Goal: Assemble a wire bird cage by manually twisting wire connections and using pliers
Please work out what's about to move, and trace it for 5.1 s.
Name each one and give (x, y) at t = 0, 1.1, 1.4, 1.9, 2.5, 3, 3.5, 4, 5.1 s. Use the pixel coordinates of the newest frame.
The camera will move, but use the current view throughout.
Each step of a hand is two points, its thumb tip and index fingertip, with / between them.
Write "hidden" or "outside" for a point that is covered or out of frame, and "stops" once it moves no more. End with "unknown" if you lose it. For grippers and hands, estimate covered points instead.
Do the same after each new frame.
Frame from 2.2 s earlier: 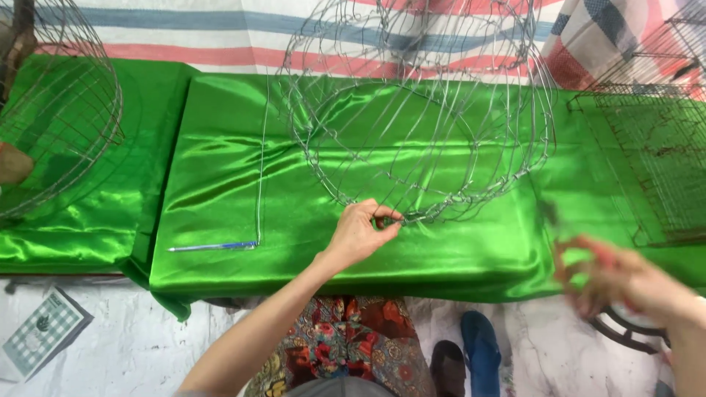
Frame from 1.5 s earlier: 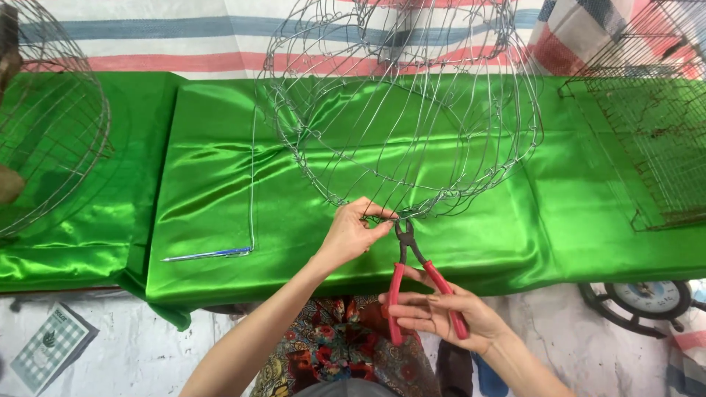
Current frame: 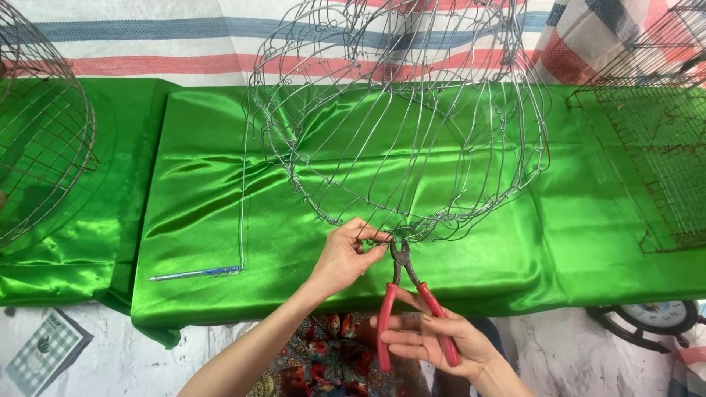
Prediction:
right hand: (422, 320)/(393, 293) (428, 311)/(390, 298) (423, 320)/(383, 302) (422, 309)/(386, 304) (422, 309)/(387, 305) (427, 306)/(389, 304) (426, 304)/(388, 304) (430, 298)/(389, 302) (431, 296)/(389, 302)

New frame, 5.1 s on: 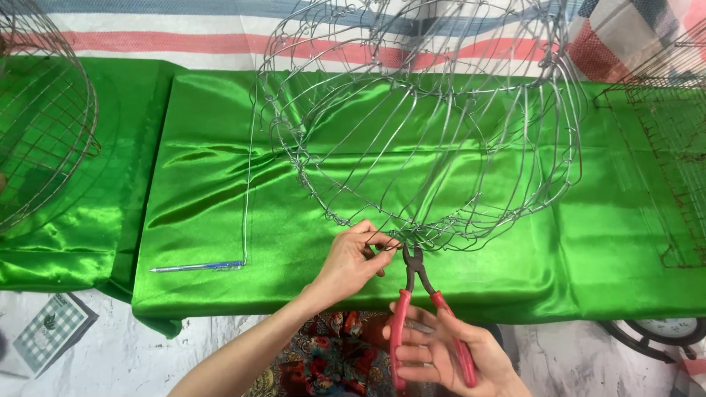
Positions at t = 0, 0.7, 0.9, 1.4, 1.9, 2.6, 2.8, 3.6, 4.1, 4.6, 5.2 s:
red-handled pliers: (425, 309) (415, 314) (414, 316) (415, 315) (417, 315) (419, 318) (419, 318) (426, 317) (429, 321) (620, 262) (612, 253)
unfinished silver wire cage: (425, 119) (419, 119) (421, 119) (420, 119) (421, 119) (421, 117) (420, 117) (424, 116) (424, 116) (417, 111) (401, 103)
left hand: (395, 252)/(400, 248) (394, 253)/(398, 249) (392, 253)/(398, 249) (393, 253)/(399, 249) (394, 253)/(401, 250) (393, 253)/(399, 249) (392, 252)/(400, 249) (393, 253)/(401, 248) (393, 252)/(399, 248) (388, 248)/(391, 246) (340, 226)/(344, 225)
right hand: (440, 308)/(395, 309) (432, 315)/(389, 308) (430, 313)/(388, 308) (427, 315)/(388, 310) (426, 316)/(391, 311) (423, 317)/(390, 313) (422, 316)/(391, 314) (428, 315)/(400, 317) (434, 323)/(400, 316) (608, 280)/(594, 273) (530, 249)/(530, 236)

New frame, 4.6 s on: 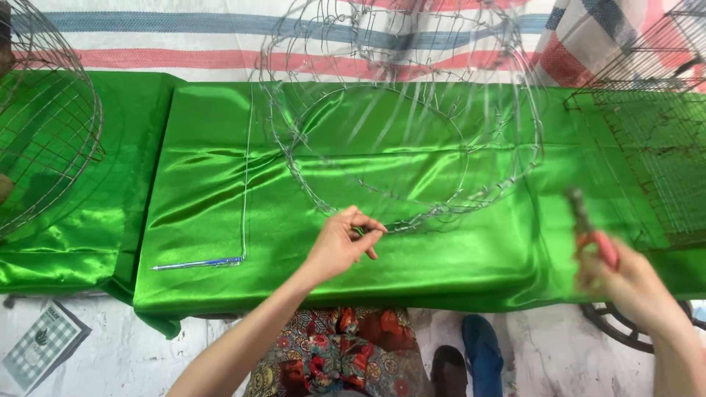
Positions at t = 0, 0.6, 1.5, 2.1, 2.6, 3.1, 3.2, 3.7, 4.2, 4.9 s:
unfinished silver wire cage: (402, 108) (386, 97) (394, 90) (384, 101) (387, 98) stops
left hand: (380, 234)/(383, 233) (335, 212)/(338, 212) (315, 189)/(309, 141) (362, 222)/(343, 189) (316, 216)/(309, 205) (310, 215)/(313, 206) (311, 216)/(312, 207) (317, 220)/(324, 207) (302, 212)/(308, 202) (316, 225)/(312, 214)
right hand: (583, 258)/(572, 253) (512, 232)/(511, 221) (375, 212)/(367, 206) (369, 219)/(360, 215) (366, 213)/(355, 209) (359, 215)/(348, 211) (360, 216)/(349, 210) stops

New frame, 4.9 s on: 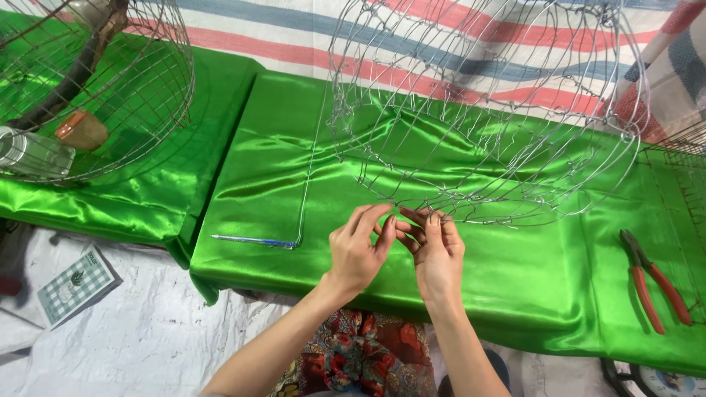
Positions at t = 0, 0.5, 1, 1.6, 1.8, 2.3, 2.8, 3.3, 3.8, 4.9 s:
unfinished silver wire cage: (485, 109) (486, 107) (487, 108) (485, 106) (481, 106) (484, 96) stops
left hand: (390, 218)/(391, 207) (395, 203)/(405, 199) (396, 207)/(404, 197) (393, 203)/(398, 197) (389, 208)/(394, 202) stops
right hand: (434, 217)/(423, 213) (435, 216)/(424, 211) (435, 216)/(424, 213) (433, 217)/(417, 212) (453, 234)/(446, 219) (431, 215)/(446, 177) (419, 197)/(429, 170) (425, 193)/(424, 167) (420, 198)/(428, 171) (423, 188)/(419, 168)

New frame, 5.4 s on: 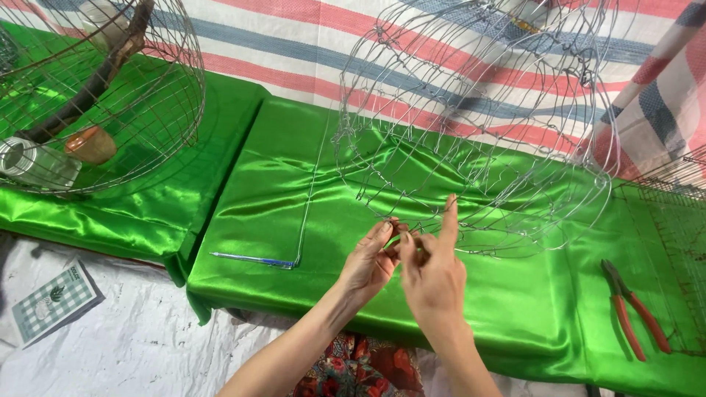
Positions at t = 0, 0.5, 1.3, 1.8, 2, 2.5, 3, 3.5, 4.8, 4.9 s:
left hand: (389, 229)/(395, 221) (389, 227)/(395, 222) (392, 222)/(400, 205) (421, 215)/(417, 193) (449, 205)/(439, 174) (433, 191)/(431, 175) (424, 191)/(428, 178) (431, 193)/(430, 173) (390, 173)/(403, 156) (388, 178)/(400, 162)
right hand: (407, 238)/(454, 204) (463, 262)/(465, 245) (475, 229)/(484, 206) (474, 228)/(483, 209) (471, 231)/(482, 211) (470, 231)/(477, 212) (471, 230)/(477, 212) (468, 229)/(476, 209) (478, 242)/(483, 225) (474, 246)/(479, 230)

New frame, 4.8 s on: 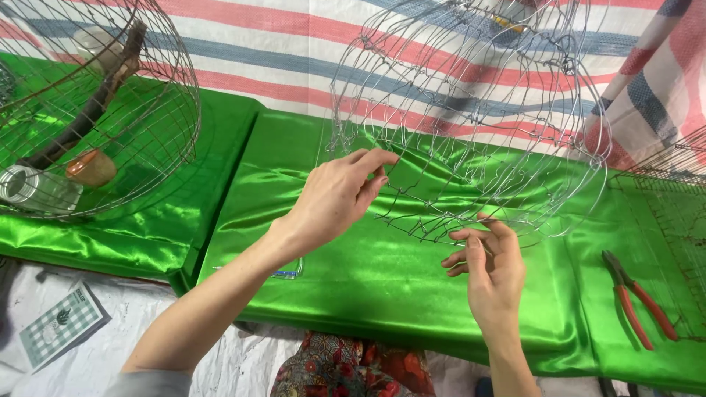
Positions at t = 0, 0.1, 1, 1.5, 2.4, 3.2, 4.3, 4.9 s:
unfinished silver wire cage: (470, 127) (469, 129) (450, 150) (437, 165) (438, 164) (441, 169) (441, 157) (443, 156)
left hand: (382, 177)/(394, 159) (380, 182)/(391, 165) (347, 204)/(352, 186) (329, 136)/(326, 133) (304, 104)/(313, 108) (315, 111)/(319, 111) (329, 82)/(336, 87) outside/(423, 6)
right hand: (474, 239)/(477, 223) (471, 244)/(474, 227) (440, 294)/(446, 266) (426, 323)/(431, 291) (578, 181)/(537, 181) (558, 175)/(519, 173) (556, 193)/(524, 187) (548, 245)/(520, 233)

